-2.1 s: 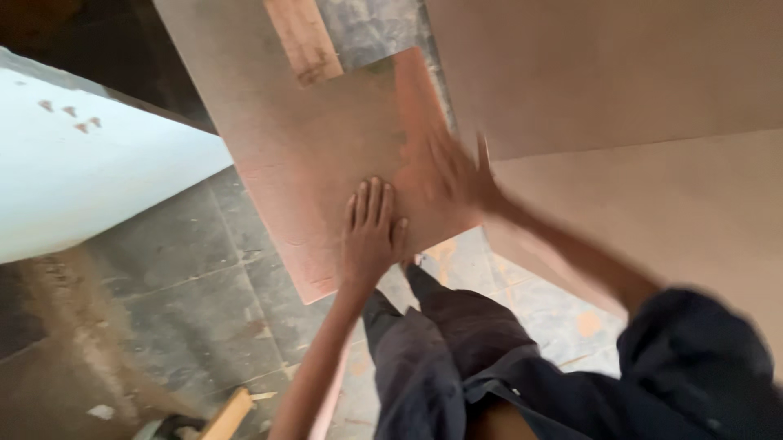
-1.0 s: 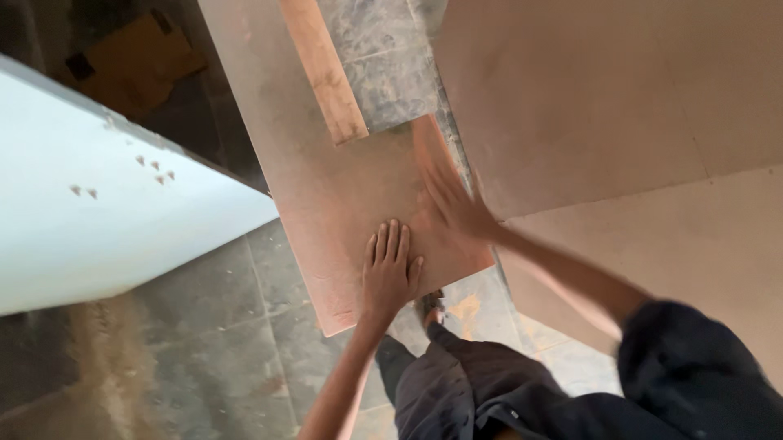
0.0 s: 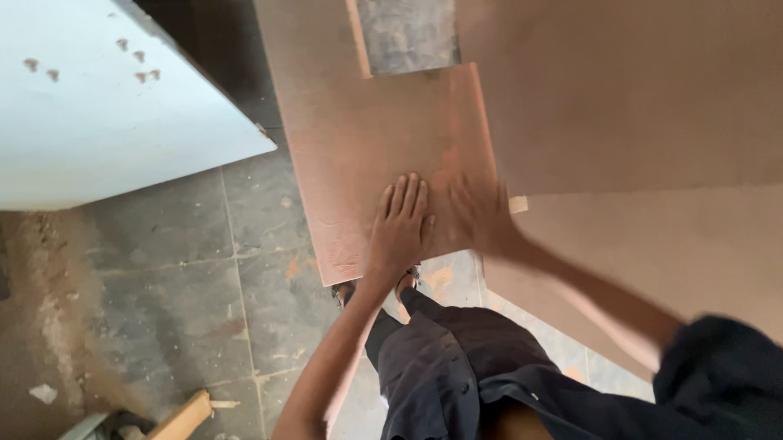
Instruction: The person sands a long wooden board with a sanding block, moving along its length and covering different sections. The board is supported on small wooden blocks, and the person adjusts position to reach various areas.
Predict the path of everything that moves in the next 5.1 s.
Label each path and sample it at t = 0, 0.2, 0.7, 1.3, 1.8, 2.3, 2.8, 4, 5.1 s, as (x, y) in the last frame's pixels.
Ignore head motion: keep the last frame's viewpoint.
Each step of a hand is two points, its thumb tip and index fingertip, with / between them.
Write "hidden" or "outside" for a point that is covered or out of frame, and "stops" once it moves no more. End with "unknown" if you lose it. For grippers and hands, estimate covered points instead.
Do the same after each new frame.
small brown sanding block: (467, 202) (435, 46) (434, 56) (442, 58) (428, 64) (445, 115) (444, 167) (468, 172) (404, 226)
left hand: (428, 211)/(417, 178) (425, 209)/(412, 176) (425, 206)/(409, 172) (421, 204)/(408, 170) (424, 206)/(406, 170) (424, 206)/(406, 171) (417, 199)/(392, 169) (392, 208)/(380, 181) (393, 204)/(388, 166)
right hand: (446, 200)/(449, 157) (419, 89)/(428, 45) (418, 113)/(425, 62) (417, 115)/(427, 65) (415, 108)/(424, 58) (424, 146)/(436, 98) (431, 196)/(439, 153) (415, 224)/(435, 188) (392, 241)/(422, 212)

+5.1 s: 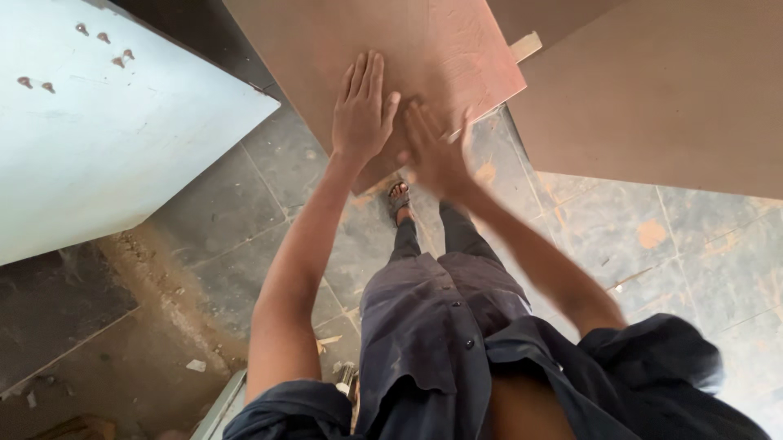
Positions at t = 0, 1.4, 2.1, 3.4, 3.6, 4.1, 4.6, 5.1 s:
small brown sanding block: (418, 116) (450, 95) (453, 74) (523, 92) (505, 95) (513, 99) (506, 44) (504, 23)
right hand: (412, 136)/(432, 94) (443, 112)/(464, 71) (430, 109)/(449, 71) (470, 114)/(514, 82) (460, 112)/(508, 82) (458, 96)/(512, 65) (455, 74)/(503, 39) (454, 65)/(503, 29)

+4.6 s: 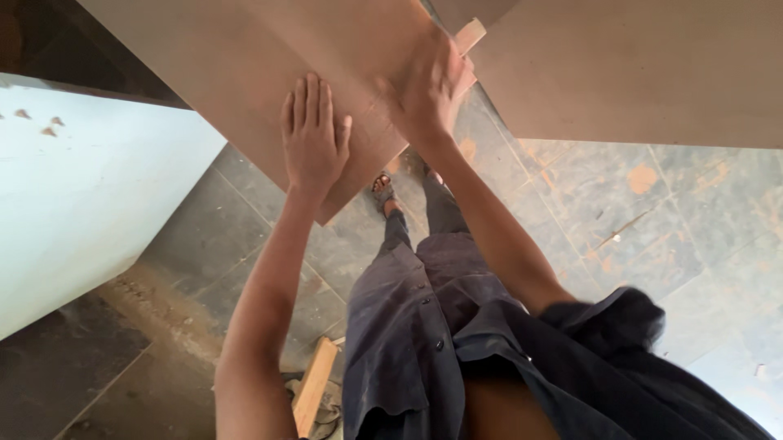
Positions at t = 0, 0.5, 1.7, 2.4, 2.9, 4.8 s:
small brown sanding block: (436, 49) (430, 27) (431, 37) (395, 145) (392, 133) hidden
left hand: (344, 117)/(319, 83) (343, 119)/(320, 83) (344, 120)/(319, 85) (325, 116)/(310, 84) (317, 120)/(307, 89) (363, 96)/(337, 45)
right hand: (391, 89)/(432, 44) (388, 78)/(430, 34) (375, 108)/(401, 63) (391, 181)/(389, 137) (401, 172)/(386, 135) outside

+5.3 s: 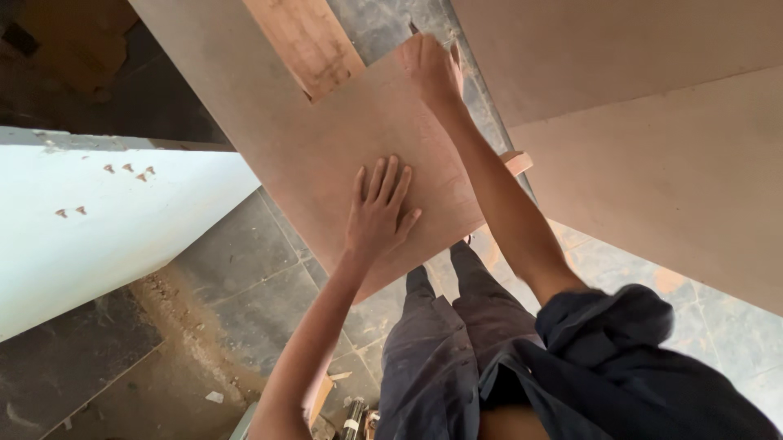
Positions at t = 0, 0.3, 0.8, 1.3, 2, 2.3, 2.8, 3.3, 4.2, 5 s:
small brown sanding block: (418, 37) (443, 71) (486, 141) (498, 172) (444, 138) (332, 106) (341, 155) (367, 256) (364, 257) (284, 263)
long notched wooden board: (336, 134) (336, 134) (336, 134) (336, 134) (336, 134) (336, 134) (336, 134) (336, 134) (378, 160) (360, 121)
left hand: (419, 212)/(406, 170) (422, 214)/(408, 171) (420, 216)/(409, 176) (418, 221)/(408, 182) (407, 214)/(393, 181) (361, 187)/(333, 160) (342, 209)/(321, 187) (361, 314)/(341, 289) (352, 335)/(325, 310) (242, 268)/(253, 229)
right hand: (423, 59)/(429, 50) (435, 101)/(441, 80) (482, 183)/(486, 145) (487, 190)/(494, 156) (435, 169)/(444, 132) (337, 131)/(317, 103) (367, 204)/(352, 175) (386, 293)/(368, 268) (373, 305)/(370, 268) (506, 200)/(530, 175)

